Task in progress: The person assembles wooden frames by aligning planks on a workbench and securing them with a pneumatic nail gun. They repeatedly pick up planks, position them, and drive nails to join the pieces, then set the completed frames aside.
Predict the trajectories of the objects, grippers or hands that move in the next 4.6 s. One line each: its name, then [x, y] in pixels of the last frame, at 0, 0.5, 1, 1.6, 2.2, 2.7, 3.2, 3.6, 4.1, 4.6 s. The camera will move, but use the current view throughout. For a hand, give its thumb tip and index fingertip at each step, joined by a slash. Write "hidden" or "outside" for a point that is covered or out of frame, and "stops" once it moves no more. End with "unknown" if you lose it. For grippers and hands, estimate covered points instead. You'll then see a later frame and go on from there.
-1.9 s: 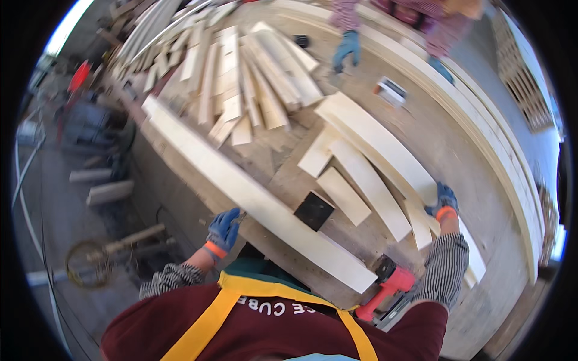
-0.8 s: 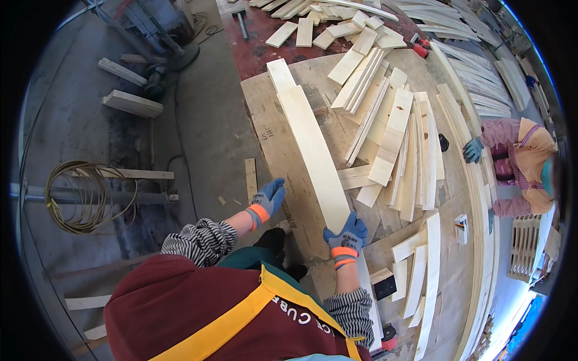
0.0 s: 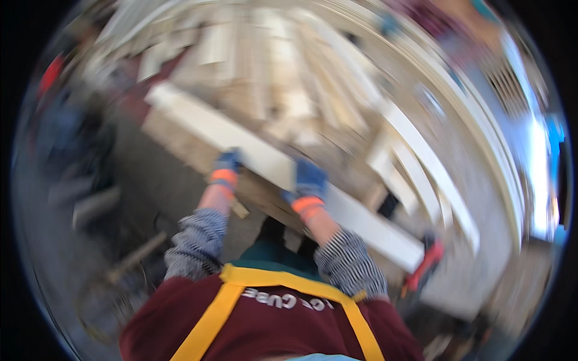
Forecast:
long thin pale plank: [278, 170] [335, 214] [343, 217] [322, 201] [328, 207] [341, 214] [349, 219] [353, 218] [347, 216] [343, 215]
thick stack of layered wooden slats: [298, 204] [298, 204] [298, 204] hidden hidden hidden hidden hidden hidden [345, 206]
left hand: [232, 145]/[238, 153] [246, 183]/[243, 148] [265, 187]/[280, 159] [271, 185]/[286, 162] [260, 185]/[275, 159] [265, 180]/[281, 159] [261, 192]/[279, 155] [261, 185]/[280, 156] [252, 182]/[270, 151] [248, 178]/[263, 148]
right hand: [285, 188]/[297, 161] [388, 258]/[405, 262] [395, 252]/[398, 252] [374, 247]/[384, 222] [375, 243]/[383, 219] [395, 262]/[419, 249] [399, 251]/[403, 247] [402, 251]/[409, 248] [397, 249]/[405, 247] [393, 247]/[402, 247]

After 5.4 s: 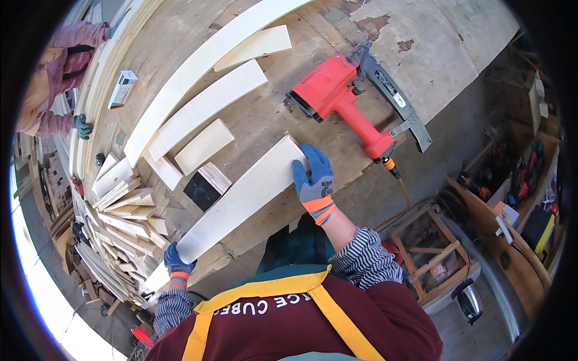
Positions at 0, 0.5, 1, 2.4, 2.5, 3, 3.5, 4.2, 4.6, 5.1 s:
long thin pale plank: [231, 208] [217, 217] [187, 247] [183, 253] [186, 249] [192, 245] [193, 245] [190, 249] stops
left hand: [194, 259]/[175, 243] [203, 249]/[185, 235] [203, 228]/[199, 223] [165, 276]/[163, 274] [166, 273]/[165, 271] [167, 274]/[163, 274] [162, 273]/[162, 273] [160, 276]/[160, 276] stops
right hand: [296, 163]/[302, 147] [312, 148]/[320, 136] [235, 221]/[209, 202] [231, 219]/[207, 206] [231, 219]/[206, 206] [231, 223]/[204, 212] stops

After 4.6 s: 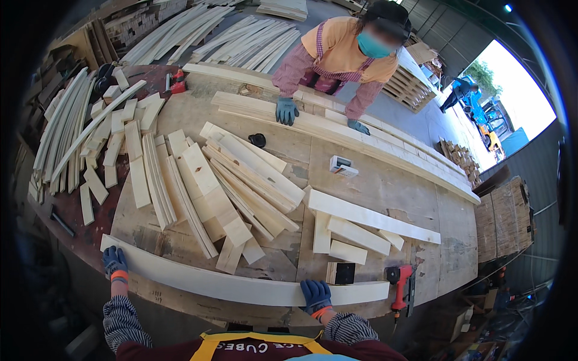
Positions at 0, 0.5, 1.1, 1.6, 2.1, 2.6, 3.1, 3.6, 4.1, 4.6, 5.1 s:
long thin pale plank: [229, 287] [229, 287] [233, 289] [269, 290] [269, 291] [264, 299] [267, 302] [269, 304] [267, 297] [253, 292] [249, 287]
left hand: [116, 249]/[114, 248] [118, 251]/[109, 244] [144, 256]/[136, 243] [277, 306]/[282, 279] [259, 297]/[266, 277] [265, 300]/[273, 280] [268, 298]/[277, 281] [267, 297]/[276, 282] [265, 299]/[274, 279] [267, 301]/[272, 279] [270, 304]/[271, 279]
right hand: [300, 303]/[302, 283] [301, 302]/[303, 282] [299, 303]/[302, 283] [296, 297]/[298, 280] [344, 310]/[354, 289] [359, 299]/[359, 281] [361, 297]/[360, 281] [361, 297]/[361, 281] [359, 298]/[360, 279] [356, 300]/[358, 280] [354, 302]/[358, 279]

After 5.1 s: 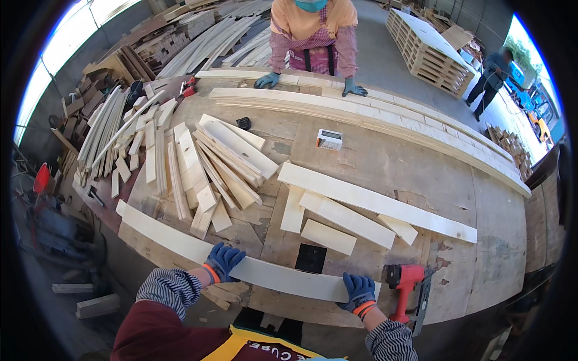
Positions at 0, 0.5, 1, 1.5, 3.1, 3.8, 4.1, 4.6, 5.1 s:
long thin pale plank: [242, 268] [242, 268] [271, 212] stops
thick stack of layered wooden slats: hidden hidden [254, 271] [254, 271] [236, 276] [257, 299] [255, 297] [227, 290] [218, 278]
left hand: [238, 280]/[242, 253] [231, 282]/[233, 250] [228, 278]/[236, 248] [228, 270]/[233, 247] [203, 267]/[208, 249] [197, 283]/[202, 266] [195, 288]/[205, 261] [182, 275]/[193, 279] [197, 268]/[203, 271]
right hand: [338, 302]/[345, 274] [340, 303]/[349, 272] [334, 309]/[344, 280] [335, 300]/[342, 273] [351, 307]/[353, 284] [333, 324]/[337, 300] [321, 328]/[327, 297] [302, 325]/[301, 294] [315, 319]/[313, 292]

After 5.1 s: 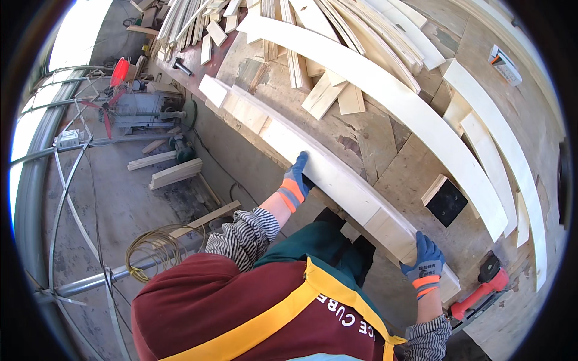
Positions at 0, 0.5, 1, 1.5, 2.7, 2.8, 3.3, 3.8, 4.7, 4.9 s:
thick stack of layered wooden slats: [325, 171] [383, 200] [388, 206] [371, 194] [383, 203] [386, 208] [429, 247] [436, 253] stops
left hand: [302, 153]/[308, 155] [331, 179]/[316, 145] [344, 181]/[364, 164] [343, 186]/[363, 165] [337, 185]/[359, 164] [337, 185]/[364, 161] [420, 258]/[448, 239] [423, 254]/[448, 242] stops
right hand: [403, 264]/[419, 233] [423, 273]/[458, 261] [432, 284]/[460, 257] [434, 276]/[450, 255] [450, 293]/[466, 297] [443, 302]/[452, 304] [441, 286]/[453, 287] [444, 282]/[459, 282] stops

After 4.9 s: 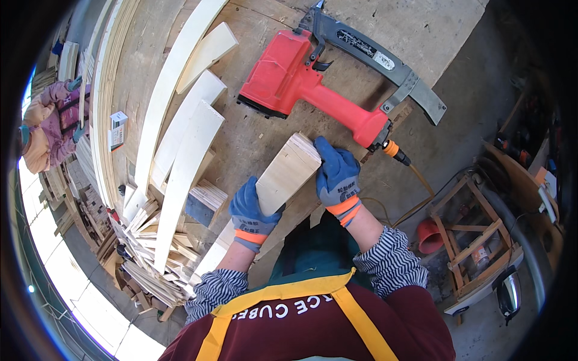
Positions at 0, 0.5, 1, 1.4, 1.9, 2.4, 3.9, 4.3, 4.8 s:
thick stack of layered wooden slats: [235, 227] [235, 228] [242, 225] [225, 245] [223, 252] [224, 252] [223, 253] [245, 240] [235, 241]
left hand: [280, 202]/[256, 178] [280, 202]/[255, 177] [284, 198]/[262, 175] [291, 207]/[261, 186] [227, 262]/[205, 255] [224, 266]/[203, 255] [217, 267]/[203, 259] [229, 269]/[206, 253] [234, 238]/[225, 229]
right hand: [325, 166]/[319, 140] [333, 167]/[337, 132] [325, 171]/[328, 141] [282, 163]/[267, 148] [287, 155]/[276, 143] [294, 150]/[284, 138] [309, 139]/[301, 129] [294, 156]/[281, 145] [279, 205]/[252, 188]

